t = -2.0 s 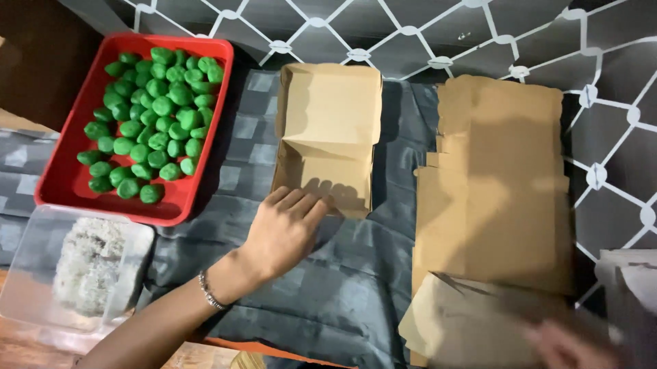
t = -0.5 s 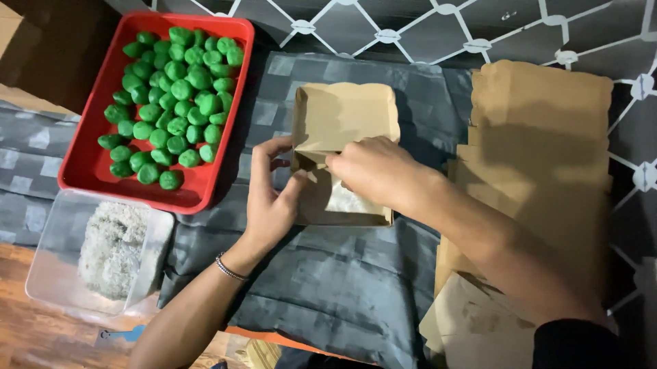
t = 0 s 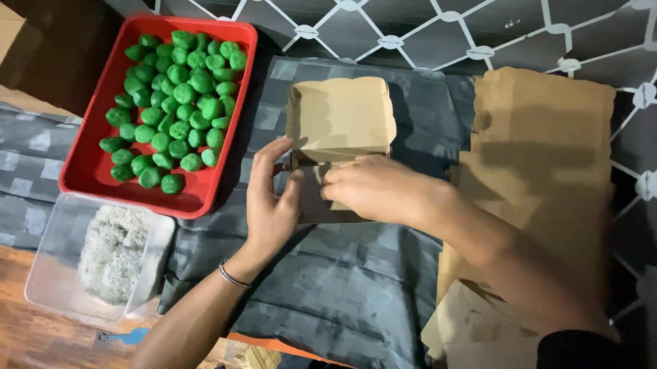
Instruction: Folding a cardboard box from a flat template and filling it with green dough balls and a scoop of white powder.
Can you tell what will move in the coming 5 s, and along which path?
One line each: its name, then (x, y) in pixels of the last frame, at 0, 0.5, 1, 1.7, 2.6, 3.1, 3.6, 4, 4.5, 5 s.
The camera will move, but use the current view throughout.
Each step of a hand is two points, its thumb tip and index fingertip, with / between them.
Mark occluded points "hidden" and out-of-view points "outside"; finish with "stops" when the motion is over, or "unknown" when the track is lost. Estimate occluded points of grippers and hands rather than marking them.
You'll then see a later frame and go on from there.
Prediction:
brown cardboard clamshell box: (341, 150) (346, 148) (346, 148) (344, 145) (343, 119) (342, 123) (343, 125) (347, 127) stops
paper liner sheet: (326, 195) (324, 196) (343, 183) (337, 183) (356, 164) stops
green dough ball: (202, 82) (202, 82) (202, 82) (202, 82) (202, 82) (202, 82) (216, 78) (336, 143) hidden hidden
left hand: (296, 170)/(292, 141) (294, 167)/(296, 145) (344, 234)/(326, 191) (328, 216)/(316, 189) (193, 101)/(192, 69) (218, 81)/(195, 68) (228, 81)/(205, 74) (319, 145)/(331, 126) (312, 135)/(321, 132) (311, 138)/(314, 138)
right hand: (345, 193)/(333, 199) (322, 201)/(319, 199) (360, 251)/(355, 219) (367, 235)/(365, 212) (372, 151)/(400, 148) (374, 157)/(396, 150) (376, 158)/(402, 150) (386, 162)/(392, 153) (389, 165)/(385, 151) (392, 164)/(384, 148)

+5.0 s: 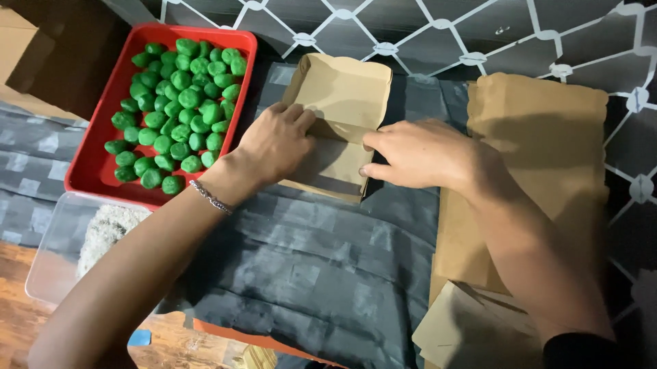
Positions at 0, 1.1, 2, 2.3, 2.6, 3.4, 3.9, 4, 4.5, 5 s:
green dough ball: (225, 80) (259, 76) (308, 131) (324, 149) (323, 143) stops
green dough ball: (238, 66) (238, 66) (238, 66) (238, 66) (235, 65) (225, 63) (309, 120) (333, 146) (339, 148) (345, 149)
left hand: (300, 142)/(304, 141) (262, 92)/(268, 73) (320, 147)/(326, 147) (320, 138)/(321, 142) (267, 87)/(264, 88) (223, 65)/(227, 72) (311, 108)/(319, 105) (331, 141)/(337, 134) (343, 149)/(342, 142) (341, 146)/(335, 142)
right hand: (375, 166)/(369, 151) (363, 168)/(385, 161) (372, 168)/(374, 157) (371, 168)/(373, 159) (365, 166)/(389, 163) (361, 167)/(385, 160) (368, 165)/(386, 165) (364, 162)/(392, 169) (369, 164)/(377, 159) (372, 165)/(374, 155)

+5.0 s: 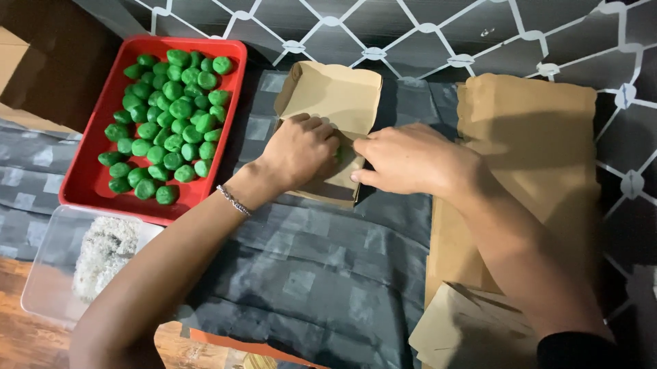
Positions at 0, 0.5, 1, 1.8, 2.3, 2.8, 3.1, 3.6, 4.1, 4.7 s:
green dough ball: (222, 65) (222, 65) (222, 65) (222, 65) (222, 65) (222, 65) (222, 65) hidden hidden (301, 153)
left hand: (335, 151)/(329, 147) (243, 104)/(230, 109) (188, 116)/(174, 108) (350, 160)/(347, 147) (351, 169)/(349, 153) (348, 157)/(345, 145) (351, 158)/(349, 144) (253, 73)/(254, 72) (230, 75)/(233, 59) (295, 147)/(307, 134)

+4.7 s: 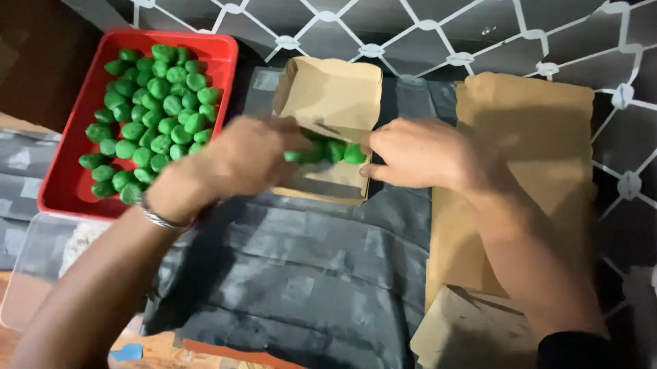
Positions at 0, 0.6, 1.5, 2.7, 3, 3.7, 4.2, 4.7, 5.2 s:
green dough ball: (296, 156) (298, 169) (296, 162) stops
green dough ball: (164, 52) (164, 52) hidden (322, 171) (320, 166) stops
green dough ball: (208, 95) (208, 95) (208, 95) (208, 95) (208, 95) (208, 95) (210, 90) (211, 85) (323, 136)
left hand: (290, 149)/(301, 135) (291, 161)/(296, 156) (159, 88)/(175, 41) (316, 175)/(325, 165) (309, 162)/(313, 156) (327, 168)/(328, 165) (221, 66)/(224, 58) (220, 93)/(210, 85) (317, 153)/(322, 139)
right hand: (365, 167)/(376, 160) (374, 167)/(377, 159) (377, 169)/(383, 158) (382, 167)/(382, 151) (381, 168)/(377, 148) (383, 166)/(379, 146) (377, 168)/(386, 152) (379, 166)/(375, 145) (382, 167)/(372, 146)

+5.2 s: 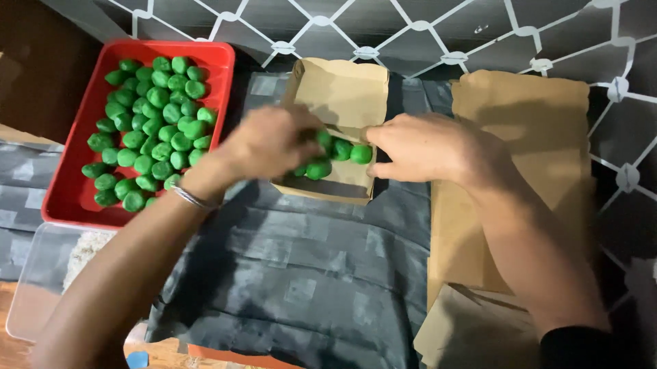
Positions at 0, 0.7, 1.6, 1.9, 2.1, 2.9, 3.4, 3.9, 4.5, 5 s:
brown cardboard clamshell box: (333, 131) (332, 131) (330, 131) (331, 130) (330, 129) (328, 128) (329, 130) (331, 130) (332, 130) (287, 174)
green dough ball: (321, 139) (345, 169) (281, 225) stops
green dough ball: (195, 129) (195, 129) hidden hidden hidden (364, 174) (357, 174) (360, 174) (303, 230) (303, 230)
left hand: (316, 157)/(320, 143) (344, 169)/(339, 166) (225, 89)/(235, 60) (204, 132)/(191, 130) (209, 128)/(200, 129) (358, 177)/(359, 169) (358, 177)/(360, 167) (350, 182)/(347, 165) (297, 203)/(296, 198) (238, 253)/(248, 254)
right hand: (381, 168)/(370, 148) (380, 169)/(367, 144) (374, 167)/(380, 150) (374, 167)/(381, 148) (374, 166)/(386, 151) (383, 165)/(369, 142) (384, 165)/(377, 146) (381, 168)/(377, 145) (376, 152)/(363, 128) (314, 192)/(305, 198)

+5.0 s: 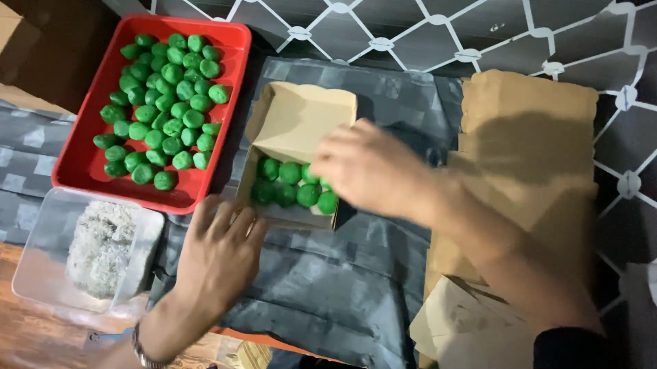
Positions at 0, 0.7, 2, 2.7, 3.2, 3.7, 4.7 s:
brown cardboard clamshell box: (298, 157) (278, 168) stops
white plastic spoon: hidden hidden hidden (117, 299) hidden hidden (122, 222)
left hand: (246, 229)/(255, 230) (156, 279)/(139, 277) (139, 274)/(56, 300) (63, 296)/(95, 268) (131, 268)/(50, 306) (133, 268)/(50, 308) (130, 272)/(51, 311)
right hand: (324, 174)/(314, 180) (230, 243)/(231, 237) (108, 236)/(96, 234) (111, 259)/(109, 261) (106, 221)/(110, 235) (128, 225)/(129, 238) (134, 206)/(161, 208)

